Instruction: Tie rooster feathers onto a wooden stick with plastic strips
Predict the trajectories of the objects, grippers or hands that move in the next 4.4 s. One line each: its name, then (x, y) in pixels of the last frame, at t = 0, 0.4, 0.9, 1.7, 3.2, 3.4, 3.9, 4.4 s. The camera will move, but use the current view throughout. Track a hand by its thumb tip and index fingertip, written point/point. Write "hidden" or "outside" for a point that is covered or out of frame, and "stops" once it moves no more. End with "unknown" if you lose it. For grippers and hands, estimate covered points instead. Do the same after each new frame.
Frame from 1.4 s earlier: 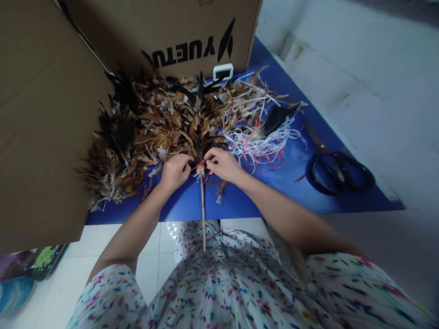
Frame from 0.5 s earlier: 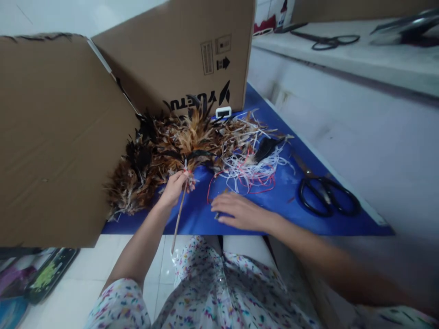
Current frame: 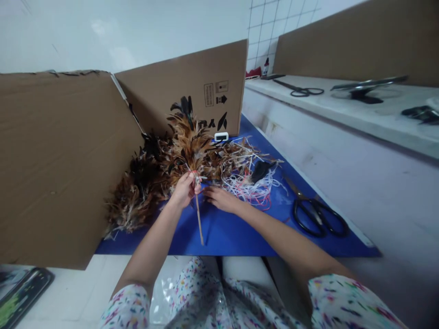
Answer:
feather duster on wooden stick: (192, 161) (199, 151) (215, 156) (207, 156) (180, 155) (175, 151) (164, 155) (174, 163)
left hand: (197, 171)/(197, 175) (205, 163)/(201, 168) (202, 165)/(208, 169) (208, 163)/(212, 171) (180, 158)/(187, 164) (174, 151)/(182, 158) (162, 156)/(170, 161) (174, 166)/(181, 172)
right hand: (207, 200)/(202, 197) (206, 207)/(208, 204) (214, 208)/(211, 203) (212, 212)/(209, 209) (186, 223)/(182, 225) (170, 247)/(166, 248) (182, 208)/(180, 208) (194, 184)/(200, 184)

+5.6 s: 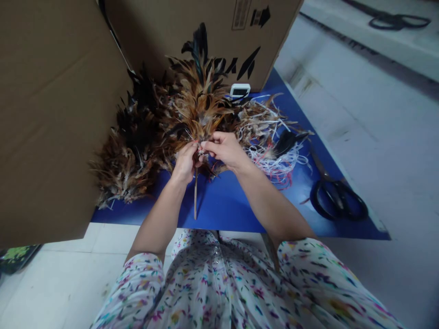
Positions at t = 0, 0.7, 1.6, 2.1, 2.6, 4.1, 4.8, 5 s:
feather duster on wooden stick: (201, 130) (202, 131) (188, 128) (186, 127) (190, 131) (205, 127) (214, 125) (214, 127)
brown and black feather tuft: hidden hidden hidden (208, 144) (217, 130) (199, 134) hidden hidden
left hand: (200, 142)/(200, 148) (205, 140)/(202, 153) (191, 134)/(191, 144) (188, 139)/(192, 141) (194, 141)/(198, 141) (206, 149)/(204, 153) (205, 143)/(206, 146) (209, 141)/(212, 154)
right hand: (201, 144)/(206, 147) (199, 143)/(205, 145) (212, 151)/(203, 153) (214, 153)/(204, 152) (211, 137)/(217, 139) (197, 139)/(206, 146) (204, 139)/(207, 141) (201, 140)/(207, 145)

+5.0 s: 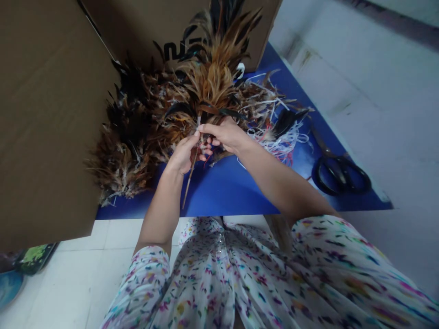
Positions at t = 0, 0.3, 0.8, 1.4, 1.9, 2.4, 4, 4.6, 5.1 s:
feather duster on wooden stick: (207, 111) (205, 112) (205, 113) (199, 121) (208, 123) (209, 122) (215, 119) (218, 121) (220, 123)
slender brown feather tuft: (221, 156) (221, 156) (221, 156) (218, 158) (214, 136) (209, 132) hidden hidden hidden
left hand: (204, 128)/(209, 141) (204, 130)/(212, 140) (204, 131)/(207, 141) (200, 132)/(202, 142) (206, 136)/(206, 144) (207, 139)/(207, 146) (216, 143)/(214, 152) (207, 137)/(224, 146) (219, 139)/(222, 149)
right hand: (195, 127)/(202, 132) (197, 129)/(204, 131) (195, 127)/(202, 134) (217, 161)/(216, 163) (217, 142)/(211, 145) (211, 138)/(206, 139) (202, 131)/(209, 137) (204, 129)/(210, 143) (205, 131)/(214, 142)

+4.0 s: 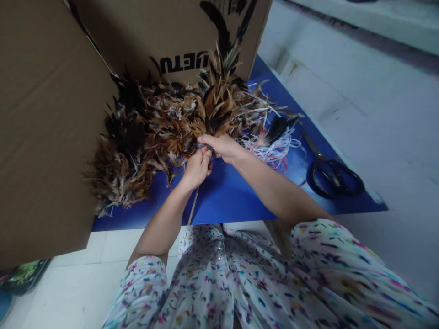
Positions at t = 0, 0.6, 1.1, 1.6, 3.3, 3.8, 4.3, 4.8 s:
feather duster on wooden stick: (210, 128) (213, 129) (214, 131) (218, 134) (207, 144) (211, 141) (208, 139) (205, 139)
feather tuft with white tie: hidden hidden hidden hidden (129, 173) (137, 166) (146, 151) (182, 125)
left hand: (212, 150)/(210, 159) (203, 144)/(219, 153) (214, 147)/(218, 156) (218, 150)/(220, 159) (210, 150)/(205, 159) (210, 153)/(209, 151) (210, 158)/(203, 161) (208, 148)/(207, 156)

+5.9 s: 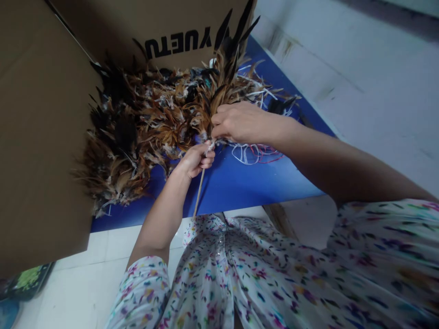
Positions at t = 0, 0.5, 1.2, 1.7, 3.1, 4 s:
feather duster on wooden stick: (211, 130) (212, 131) (209, 125) (217, 119) (223, 128) (213, 130)
left hand: (213, 145)/(211, 148) (212, 142)/(214, 149) (216, 136)/(211, 147) (224, 139)/(213, 151) (225, 143)/(227, 151) (223, 149)/(216, 154)
right hand: (216, 134)/(220, 139) (203, 140)/(211, 141) (229, 122)/(230, 128) (199, 127)/(206, 134) (212, 130)/(209, 142) (208, 135)/(215, 140)

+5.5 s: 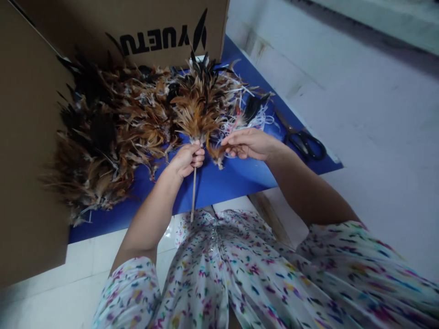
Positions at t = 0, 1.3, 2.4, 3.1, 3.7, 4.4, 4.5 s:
feather duster on wooden stick: (197, 130) (198, 125) (204, 128) (207, 123) (223, 123) (241, 122) (239, 122)
small golden feather tuft: (217, 155) (204, 133) (207, 136) (210, 133) hidden hidden hidden
left hand: (202, 141)/(197, 149) (203, 141)/(200, 150) (206, 143)/(202, 149) (212, 141)/(204, 150) (222, 149)/(216, 150) (236, 140)/(236, 152) (238, 140)/(235, 151)
right hand: (225, 142)/(222, 144) (192, 133)/(204, 137) (198, 139)/(206, 142) (203, 135)/(212, 141) (203, 132)/(206, 132) (223, 126)/(221, 138) (222, 126)/(221, 137)

